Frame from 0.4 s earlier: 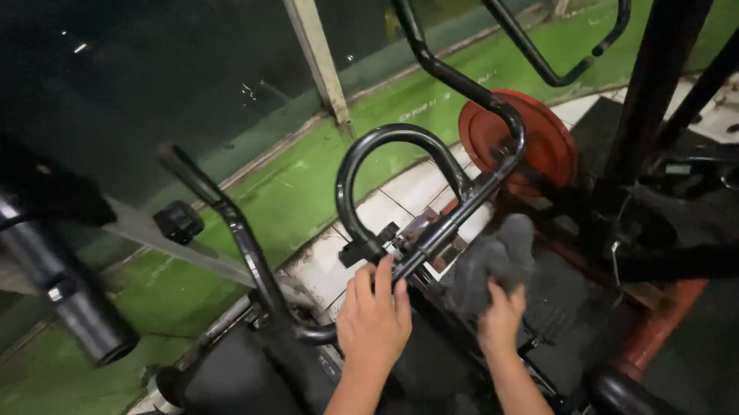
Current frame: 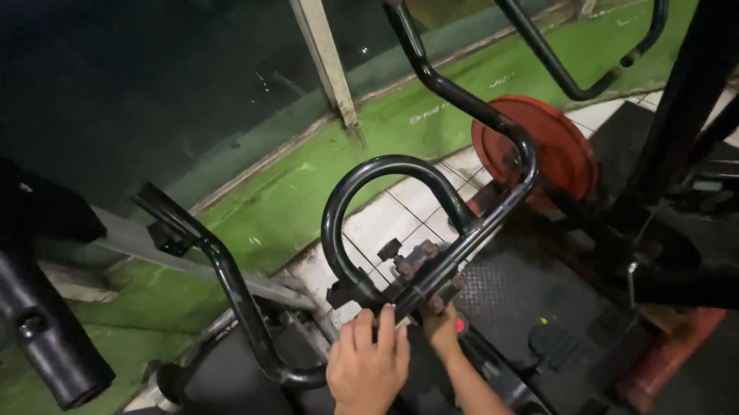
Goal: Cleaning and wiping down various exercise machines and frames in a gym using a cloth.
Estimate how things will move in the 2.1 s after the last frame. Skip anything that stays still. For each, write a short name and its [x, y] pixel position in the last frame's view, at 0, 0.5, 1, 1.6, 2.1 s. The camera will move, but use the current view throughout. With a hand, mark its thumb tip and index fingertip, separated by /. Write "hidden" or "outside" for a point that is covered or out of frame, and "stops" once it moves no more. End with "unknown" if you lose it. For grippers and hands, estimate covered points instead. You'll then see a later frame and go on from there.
gray cleaning cloth: [466, 277] [422, 252] [503, 192] [365, 257] [334, 196]
left hand: [399, 324]/[385, 303] [377, 323]/[365, 299] [371, 316]/[359, 293] [299, 258]/[281, 234] [312, 275]/[298, 246]
right hand: [423, 300]/[423, 296] [441, 285]/[436, 241] [493, 226]/[503, 193] [382, 297]/[356, 260] [344, 238]/[300, 202]

